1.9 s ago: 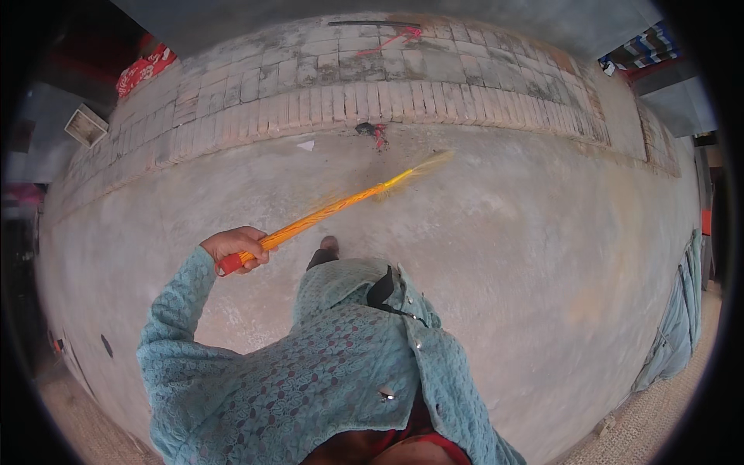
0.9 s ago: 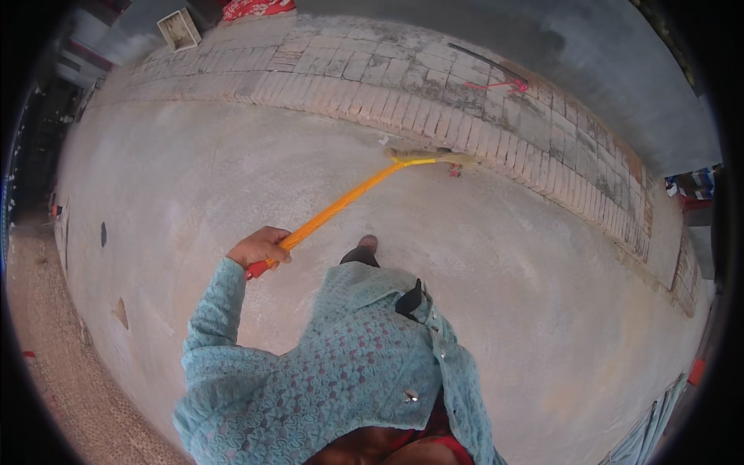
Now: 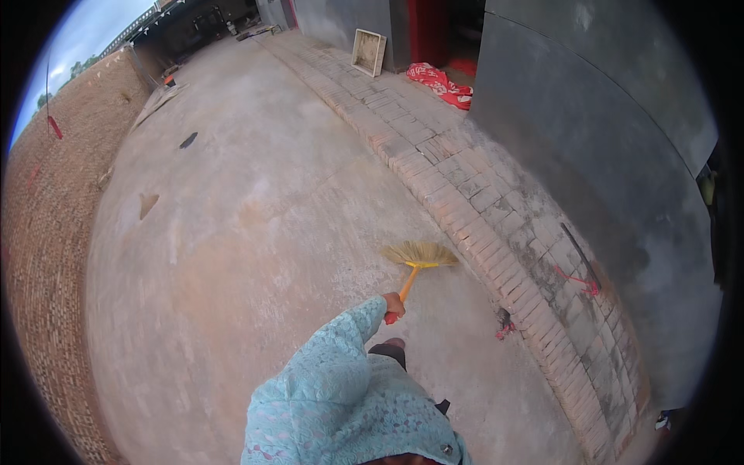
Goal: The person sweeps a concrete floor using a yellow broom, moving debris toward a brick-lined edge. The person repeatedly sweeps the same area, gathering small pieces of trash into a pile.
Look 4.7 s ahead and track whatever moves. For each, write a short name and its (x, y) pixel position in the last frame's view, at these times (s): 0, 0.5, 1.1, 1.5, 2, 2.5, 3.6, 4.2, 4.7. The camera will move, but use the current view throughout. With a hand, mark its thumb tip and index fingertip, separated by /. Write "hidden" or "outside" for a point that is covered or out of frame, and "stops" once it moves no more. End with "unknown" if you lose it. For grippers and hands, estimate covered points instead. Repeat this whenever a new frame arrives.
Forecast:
yellow broom with orange handle: (410, 281) (454, 345) (467, 343) (481, 392) (480, 392) (496, 336) (488, 339) (497, 380) (500, 369)
left hand: (400, 316)/(397, 314) (431, 366)/(428, 362) (395, 368)/(400, 362) (419, 379)/(423, 382) (466, 378)/(462, 378) (477, 330)/(473, 331) (451, 334)/(450, 330) (453, 369)/(451, 370) (488, 366)/(485, 368)
right hand: (439, 395)/(440, 393) (440, 392)/(440, 390) (410, 455)/(413, 452) (395, 463)/(403, 459) outside outside (391, 460)/(393, 457) (374, 461)/(378, 458) (371, 462)/(375, 461)

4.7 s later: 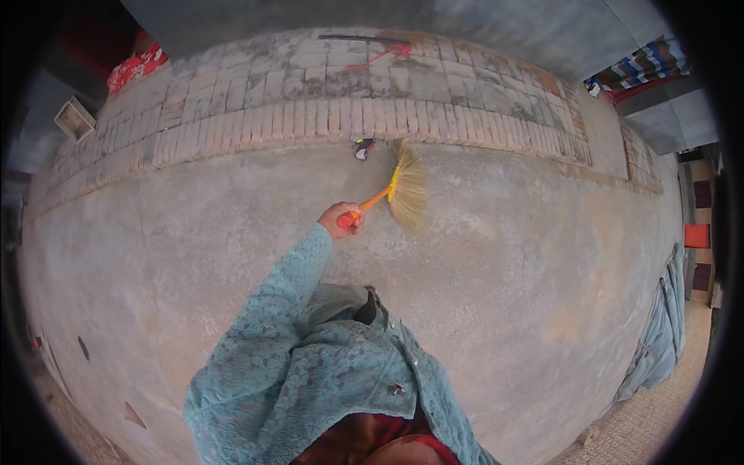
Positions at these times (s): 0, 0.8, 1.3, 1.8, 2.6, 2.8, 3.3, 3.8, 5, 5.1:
yellow broom with orange handle: (374, 200) (277, 222) (266, 225) (345, 215) (313, 219) (329, 219) (398, 295) (472, 301) (512, 249) (497, 241)
left hand: (361, 210)/(361, 213) (223, 309)/(230, 296) (284, 249)/(282, 251) (363, 243)/(360, 241) (378, 270)/(369, 270) (384, 283)/(382, 281) (339, 290)/(335, 283) (359, 284)/(358, 277) (380, 227)/(375, 227) (396, 216)/(390, 216)
right hand: (406, 353)/(407, 347) (408, 334)/(409, 328) (413, 331)/(411, 327) (403, 280)/(397, 282) (345, 233)/(335, 225) (369, 234)/(357, 223) (412, 327)/(409, 309) (457, 329)/(469, 313) (510, 293)/(510, 277) (499, 283)/(500, 267)

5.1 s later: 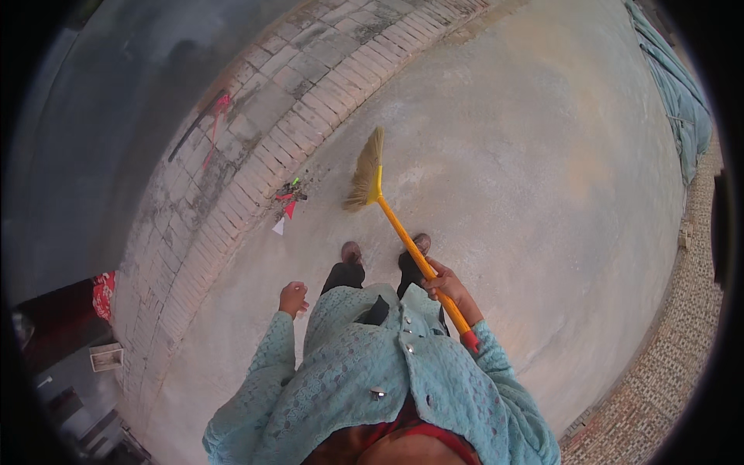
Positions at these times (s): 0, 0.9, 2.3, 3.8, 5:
yellow broom with orange handle: (405, 237) (437, 171) (288, 263) (290, 302) (281, 283)
left hand: (305, 287)/(305, 286) (323, 331)/(321, 329) (300, 311)/(303, 305) (317, 373)/(315, 361) (312, 297)/(314, 298)
right hand: (430, 285)/(430, 255) (444, 186)/(441, 190) (378, 233)/(377, 254) (407, 240)/(403, 249) (432, 243)/(431, 239)

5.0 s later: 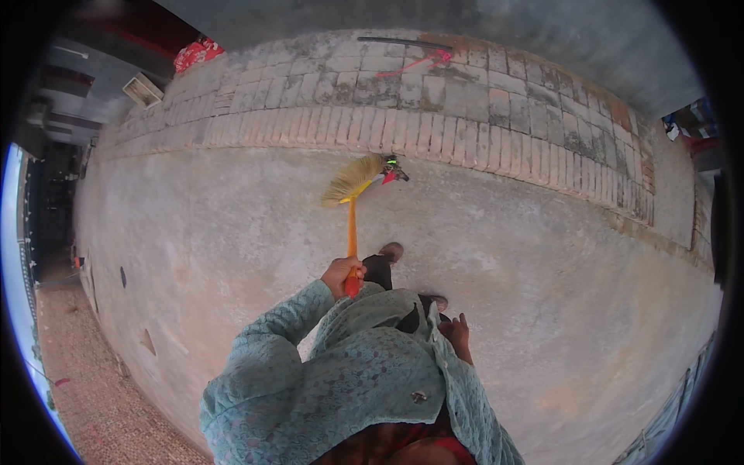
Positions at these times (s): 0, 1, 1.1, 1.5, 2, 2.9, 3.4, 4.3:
yellow broom with orange handle: (352, 229) (389, 238) (386, 237) (368, 242) (375, 239) (372, 233) (377, 245) (502, 263)
left hand: (360, 264)/(360, 266) (405, 255)/(404, 255) (400, 252)/(400, 253) (365, 276)/(368, 280) (403, 242)/(401, 245) (404, 237)/(401, 240) (374, 257)/(374, 260) (472, 307)/(466, 312)
right hand: (456, 319)/(457, 315) (462, 329)/(463, 325) (461, 328)/(462, 323) (455, 320)/(454, 315) (457, 327)/(457, 321) (452, 319)/(449, 313) (455, 320)/(450, 314) (474, 276)/(465, 276)

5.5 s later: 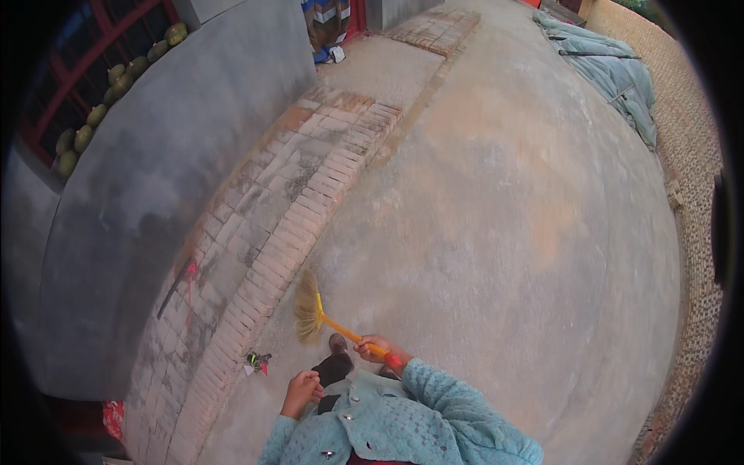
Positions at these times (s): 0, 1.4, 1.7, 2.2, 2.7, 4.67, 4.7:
yellow broom with orange handle: (343, 331) (439, 212) (448, 188) (401, 198) (448, 200) (442, 259) (436, 279)
left hand: (316, 379)/(318, 376) (346, 246)/(344, 247) (354, 211)/(353, 212) (360, 183)/(361, 187) (424, 211)/(419, 218) (392, 191)/(394, 197) (395, 199)/(397, 206)
right hand: (360, 342)/(357, 346) (454, 225)/(451, 222) (453, 205)/(458, 202) (405, 215)/(405, 213) (422, 217)/(441, 226) (340, 319)/(341, 325) (337, 320)/(338, 326)

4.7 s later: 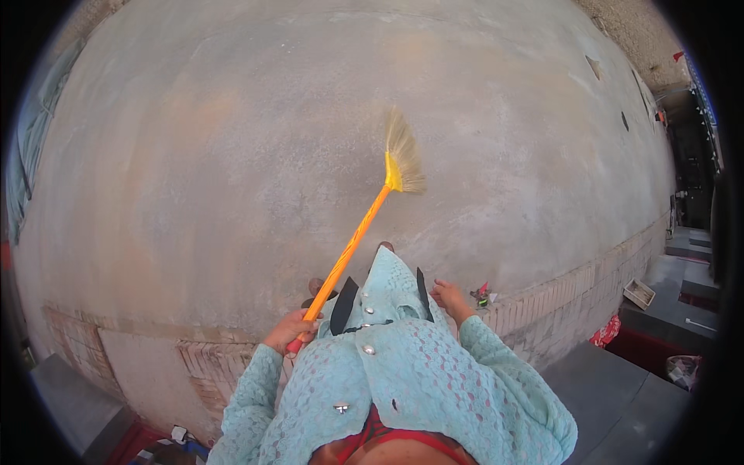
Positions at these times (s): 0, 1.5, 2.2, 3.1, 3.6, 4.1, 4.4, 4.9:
yellow broom with orange handle: (358, 235) (348, 205) (374, 213) (304, 196) (422, 134) (423, 148) (340, 148) (337, 97)
left hand: (314, 330)/(316, 321) (325, 291)/(325, 282) (355, 259)/(355, 260) (314, 278)/(312, 269) (392, 184)/(394, 182) (398, 178)/(398, 183) (331, 206)/(329, 204) (338, 179)/(332, 172)
right hand: (436, 287)/(435, 281) (426, 284)/(423, 280) (440, 287)/(436, 282) (447, 222)/(443, 215) (478, 250)/(476, 246) (496, 208)/(493, 205) (473, 210)/(471, 202) (471, 204)/(467, 198)

